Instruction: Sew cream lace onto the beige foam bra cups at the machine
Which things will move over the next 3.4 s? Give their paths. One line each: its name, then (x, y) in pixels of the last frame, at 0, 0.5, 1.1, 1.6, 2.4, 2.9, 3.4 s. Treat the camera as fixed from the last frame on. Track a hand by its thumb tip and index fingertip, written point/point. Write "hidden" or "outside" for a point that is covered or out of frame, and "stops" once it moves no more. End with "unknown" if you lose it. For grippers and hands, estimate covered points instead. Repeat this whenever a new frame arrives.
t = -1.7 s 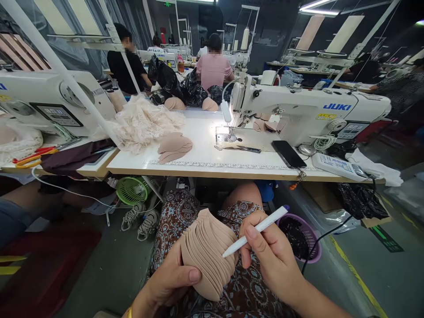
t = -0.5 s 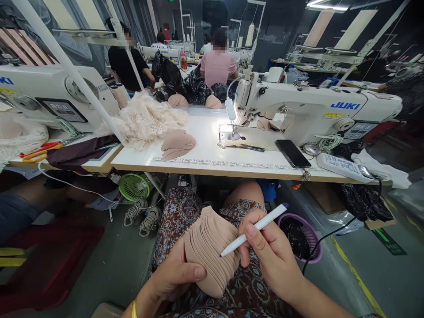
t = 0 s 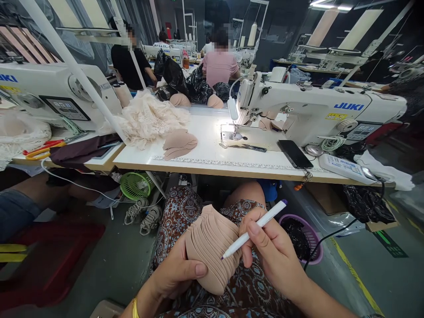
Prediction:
left hand: (216, 270)/(230, 222) (219, 270)/(233, 223) (224, 268)/(240, 228) (224, 267)/(237, 224) (212, 206)/(218, 182) (202, 105)/(195, 104) (196, 160)/(194, 138)
right hand: (259, 222)/(254, 240) (259, 224)/(254, 241) (254, 233)/(249, 249) (255, 233)/(251, 250) (265, 204)/(257, 221) (259, 169)/(260, 166) unknown

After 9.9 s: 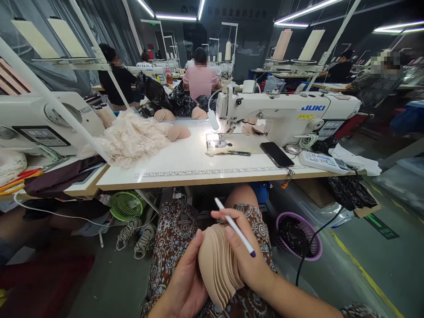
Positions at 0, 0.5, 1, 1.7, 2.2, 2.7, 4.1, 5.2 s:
left hand: (215, 230)/(232, 230) (195, 238)/(219, 227) (193, 252)/(200, 223) (196, 250)/(203, 226) (193, 248)/(208, 221) (195, 248)/(210, 222) (201, 248)/(214, 224) (202, 248)/(216, 227)
right hand: (240, 227)/(232, 217) (257, 233)/(250, 218) (254, 224)/(251, 240) (260, 228)/(255, 244) (258, 232)/(252, 246) (254, 235)/(249, 251) (249, 240)/(244, 255) (248, 247)/(243, 263)

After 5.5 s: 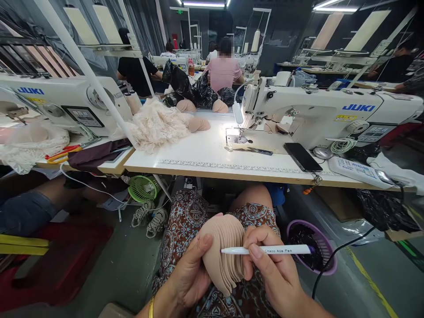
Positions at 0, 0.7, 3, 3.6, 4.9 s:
left hand: (220, 234)/(232, 218) (221, 234)/(234, 218) (202, 241)/(209, 220) (203, 244)/(214, 221) (212, 253)/(217, 218)
right hand: (264, 244)/(257, 258) (267, 244)/(260, 257) (280, 214)/(272, 230) (278, 218)/(268, 232) (282, 225)/(272, 240)

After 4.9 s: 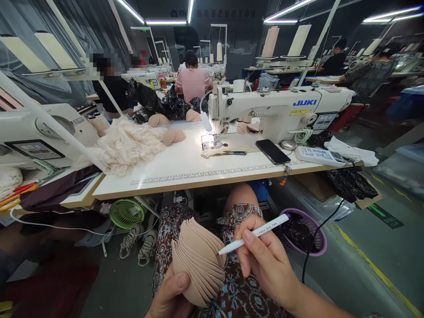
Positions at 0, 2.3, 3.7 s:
left hand: (196, 275)/(202, 234) (199, 264)/(210, 228) (203, 259)/(213, 229)
right hand: (254, 229)/(250, 246) (246, 239)/(243, 255) (242, 249)/(238, 266)

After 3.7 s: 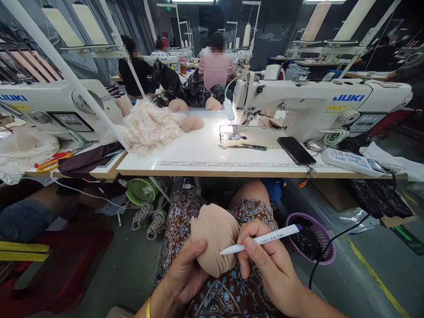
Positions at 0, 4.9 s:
left hand: (215, 240)/(224, 216) (290, 118)/(278, 121)
right hand: (258, 238)/(252, 253) (365, 150)/(343, 161)

